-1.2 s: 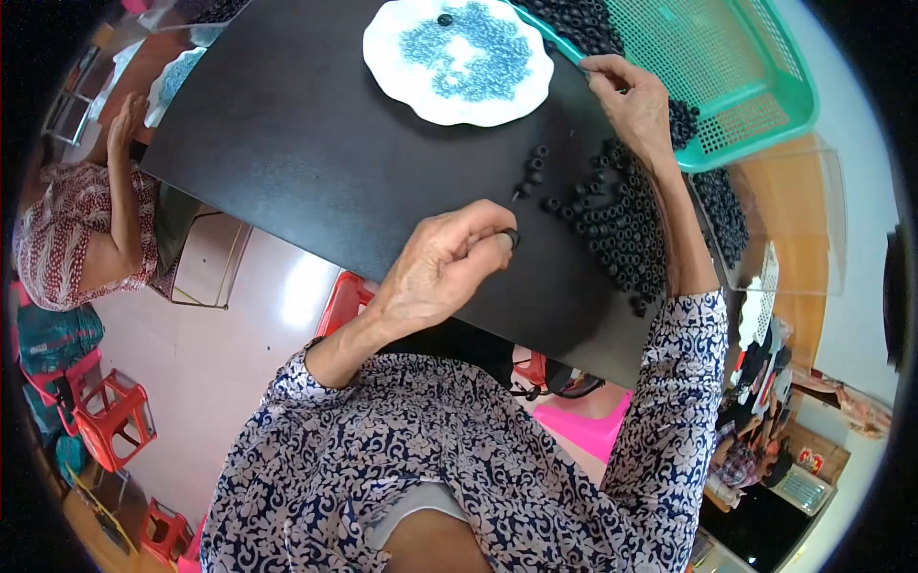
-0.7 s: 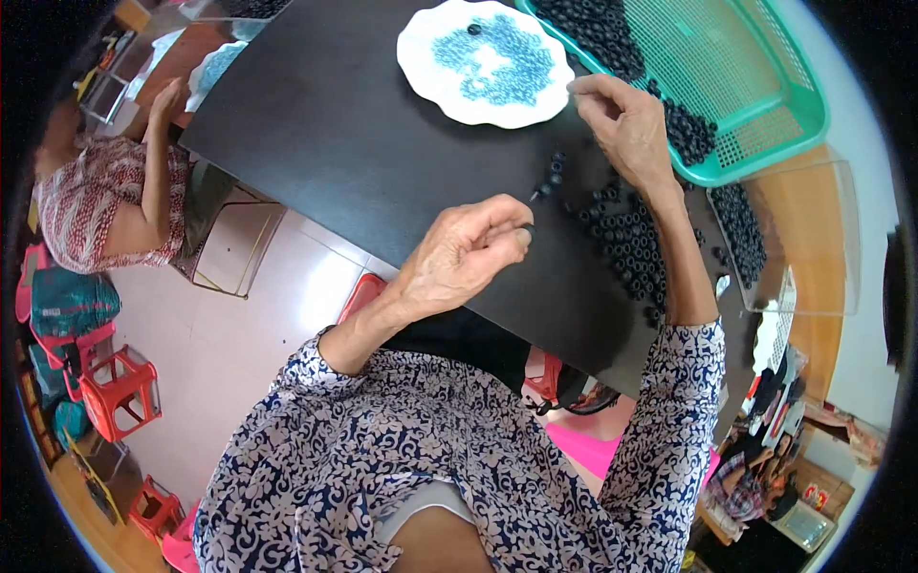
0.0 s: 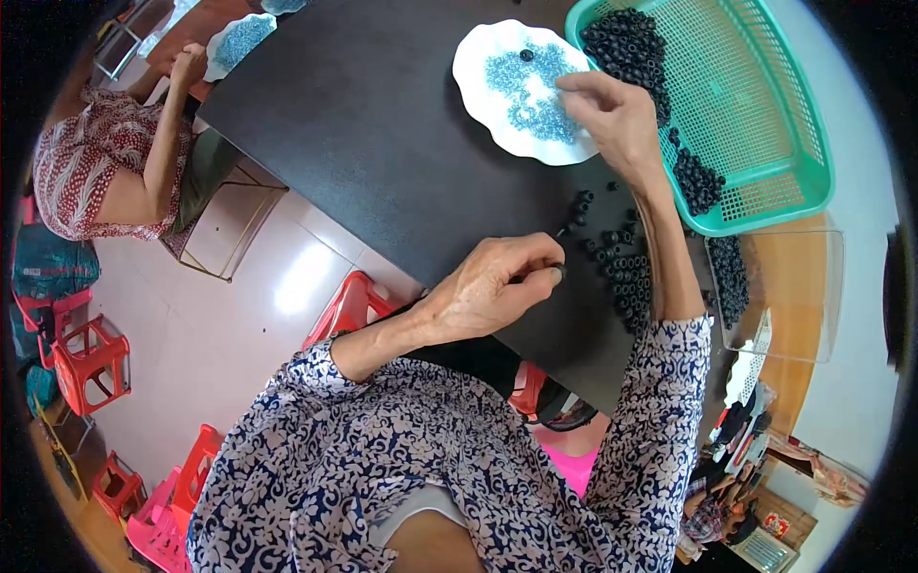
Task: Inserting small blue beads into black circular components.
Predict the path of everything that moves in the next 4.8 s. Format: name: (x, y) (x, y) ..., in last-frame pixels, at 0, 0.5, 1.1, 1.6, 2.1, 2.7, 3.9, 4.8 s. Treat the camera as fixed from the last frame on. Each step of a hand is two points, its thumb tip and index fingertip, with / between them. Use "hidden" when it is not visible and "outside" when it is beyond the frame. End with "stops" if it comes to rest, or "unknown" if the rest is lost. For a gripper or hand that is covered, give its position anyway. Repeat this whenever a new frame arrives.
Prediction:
black circular component: (559, 269) (562, 242) (561, 257) (556, 261) (556, 273) (551, 271) (546, 264) (556, 251)
small black plug: (611, 186) (611, 186) (611, 186) (611, 186) (611, 186) (611, 186) (589, 262) (576, 263)
left hand: (554, 277)/(554, 268) (554, 241)/(563, 246) (558, 257)/(564, 262) (555, 261)/(558, 268) (552, 273)/(555, 276) (549, 272)/(553, 277) (543, 263)/(549, 270) (550, 248)/(559, 257)
right hand: (571, 105)/(568, 90) (588, 254)/(588, 239) (573, 265)/(570, 254) (606, 240)/(604, 229) (617, 182)/(616, 167) (615, 189)/(613, 171) (588, 269)/(586, 242) (574, 273)/(578, 251)

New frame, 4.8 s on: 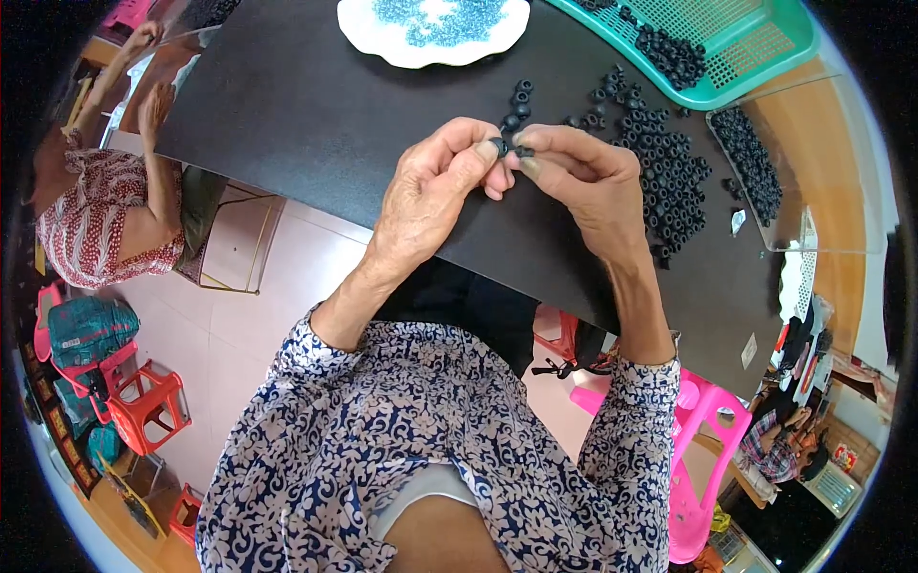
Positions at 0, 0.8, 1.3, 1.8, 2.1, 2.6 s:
black circular component: (498, 146) (506, 149) (510, 154) (513, 160) stops
left hand: (486, 143)/(507, 153) (497, 150)/(513, 156) (501, 156)/(514, 159) (505, 161)/(516, 162) stops
right hand: (531, 167)/(527, 140) (532, 172)/(526, 154) (533, 172)/(526, 161) (533, 182)/(532, 170) (529, 184)/(533, 170) (525, 186)/(528, 173)

